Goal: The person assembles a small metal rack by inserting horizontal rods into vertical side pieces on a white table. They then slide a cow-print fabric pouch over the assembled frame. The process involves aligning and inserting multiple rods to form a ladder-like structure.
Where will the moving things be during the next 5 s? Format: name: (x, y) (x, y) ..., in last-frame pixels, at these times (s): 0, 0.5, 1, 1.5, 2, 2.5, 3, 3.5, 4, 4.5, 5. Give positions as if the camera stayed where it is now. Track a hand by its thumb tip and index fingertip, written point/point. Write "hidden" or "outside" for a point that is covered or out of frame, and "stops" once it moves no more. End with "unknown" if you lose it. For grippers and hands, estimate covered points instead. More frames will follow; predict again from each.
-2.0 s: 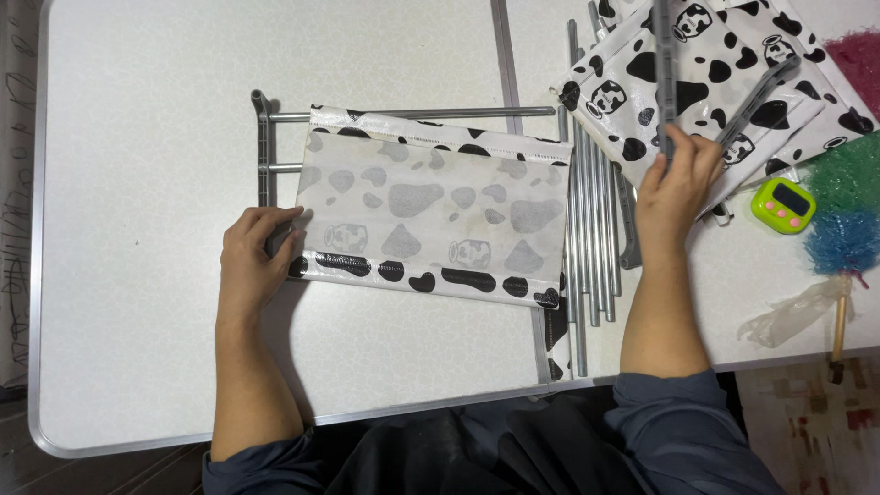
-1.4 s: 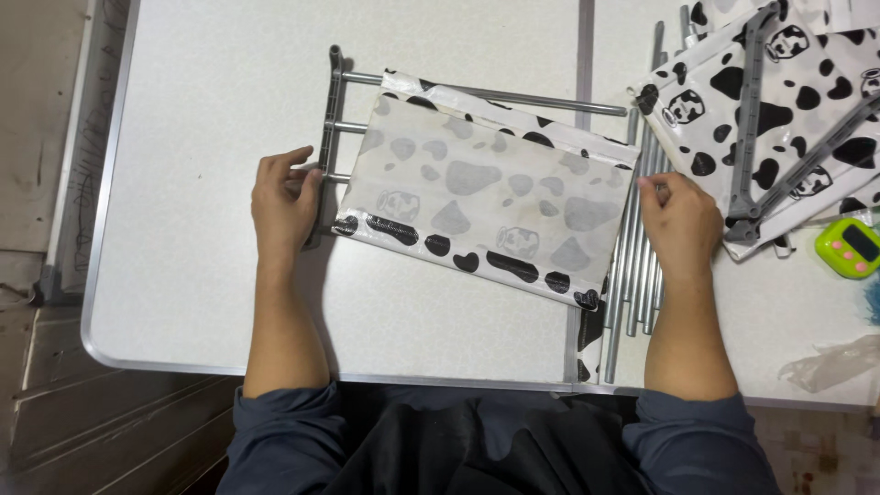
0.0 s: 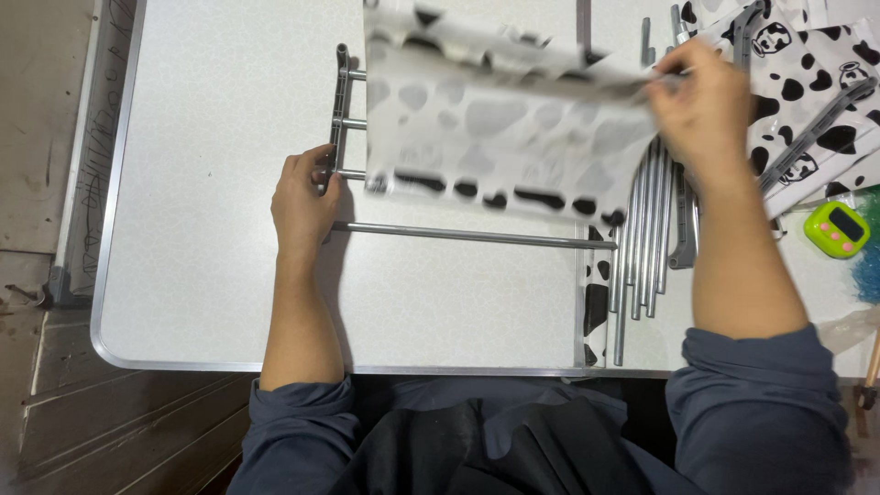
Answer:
metal rack frame with four rods: (355, 154) (430, 156) (417, 164) (402, 150) (389, 125) (390, 127) (391, 126) (394, 127) (398, 127) stops
cow-print fabric pouch: (506, 117) (629, 133) (622, 161) (630, 147) (712, 146) stops
left hand: (336, 181)/(329, 155) (314, 177)/(310, 157) (327, 178)/(321, 155) (457, 235)/(458, 218) (433, 200)/(433, 195) (435, 200)/(433, 194) (437, 199)/(434, 194) (439, 202)/(439, 197) stops
right hand: (655, 93)/(663, 74) (780, 196)/(767, 178) (689, 249)/(702, 227) (645, 215)/(621, 196) (734, 225)/(715, 199) (724, 231)/(705, 200) (701, 222)/(693, 202) (648, 216)/(648, 212) stops

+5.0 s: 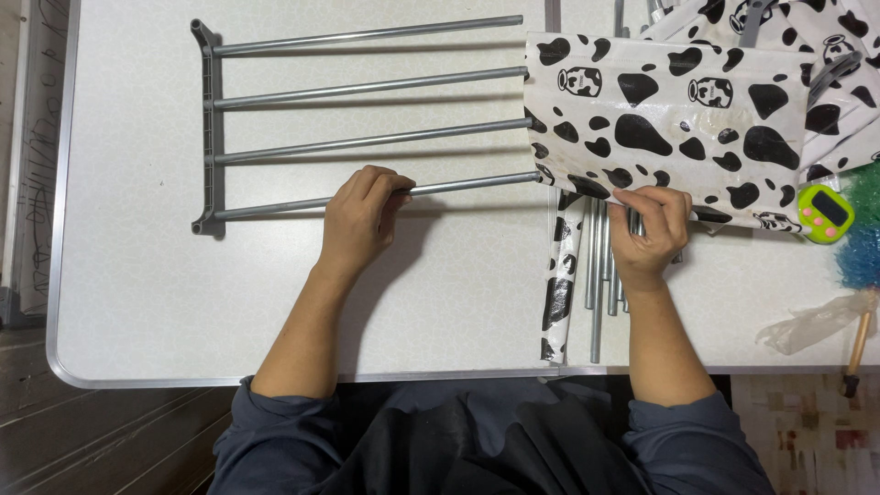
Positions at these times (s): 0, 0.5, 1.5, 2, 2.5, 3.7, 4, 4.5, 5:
metal rack frame with four rods: (357, 114) (351, 122) (355, 128) (364, 135) (368, 135) (351, 116) (353, 116) (348, 109) (344, 107)
cow-print fabric pouch: (667, 128) (666, 130) (664, 139) (677, 142) (694, 155) (630, 142) (630, 142) (651, 119) (678, 107)
left hand: (407, 190)/(405, 185) (406, 195)/(404, 190) (411, 204)/(411, 199) (413, 217)/(414, 208) (419, 224)/(415, 212) (402, 195)/(405, 190) (405, 196)/(404, 189) (396, 184)/(396, 178) (388, 183)/(390, 177)
right hand: (614, 200)/(618, 195) (617, 197)/(621, 192) (531, 210)/(533, 195) (550, 153)/(555, 127) (595, 70)/(589, 63) (534, 244)/(533, 241) (559, 224)/(536, 222) (592, 168)/(580, 173) (631, 167)/(606, 164)

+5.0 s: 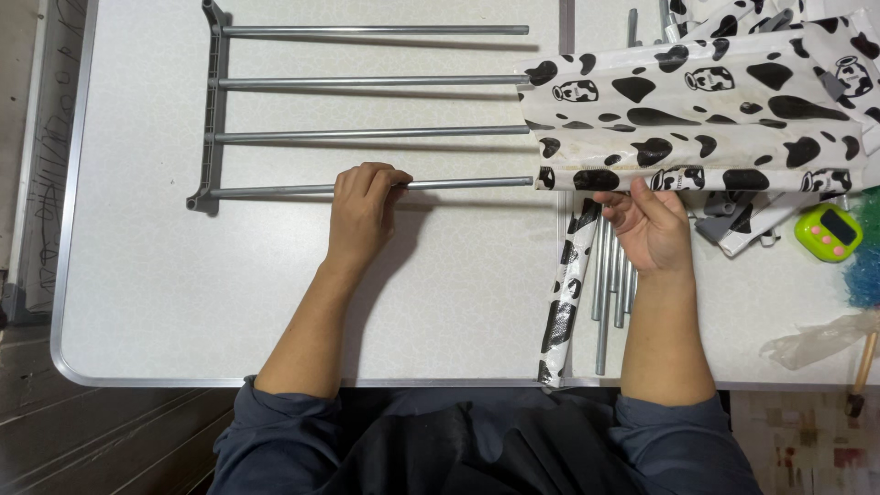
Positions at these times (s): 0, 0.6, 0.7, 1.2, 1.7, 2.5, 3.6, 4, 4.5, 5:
metal rack frame with four rods: (362, 107) (368, 107) (368, 107) (370, 107) (368, 108) (366, 115) (366, 128) (370, 128) (371, 128) (381, 138)
cow-print fabric pouch: (690, 121) (688, 121) (688, 121) (681, 120) (670, 120) (616, 131) (614, 162) (623, 189) (617, 220) (636, 191)
left hand: (401, 184)/(404, 178) (406, 185)/(407, 177) (406, 185)/(407, 178) (408, 185)/(408, 178) (409, 186)/(408, 179) (418, 195)/(420, 185) (448, 219)/(482, 209) (452, 217)/(482, 212) (451, 218)/(482, 213) (460, 234)/(489, 229)
right hand: (642, 178)/(617, 174) (641, 178)/(615, 176) (641, 179)/(616, 176) (640, 179)/(617, 177) (630, 182)/(611, 184) (550, 199)/(526, 207) (597, 99)/(597, 96) (632, 131)/(606, 117) (639, 175)/(622, 166) (624, 121)/(625, 97)

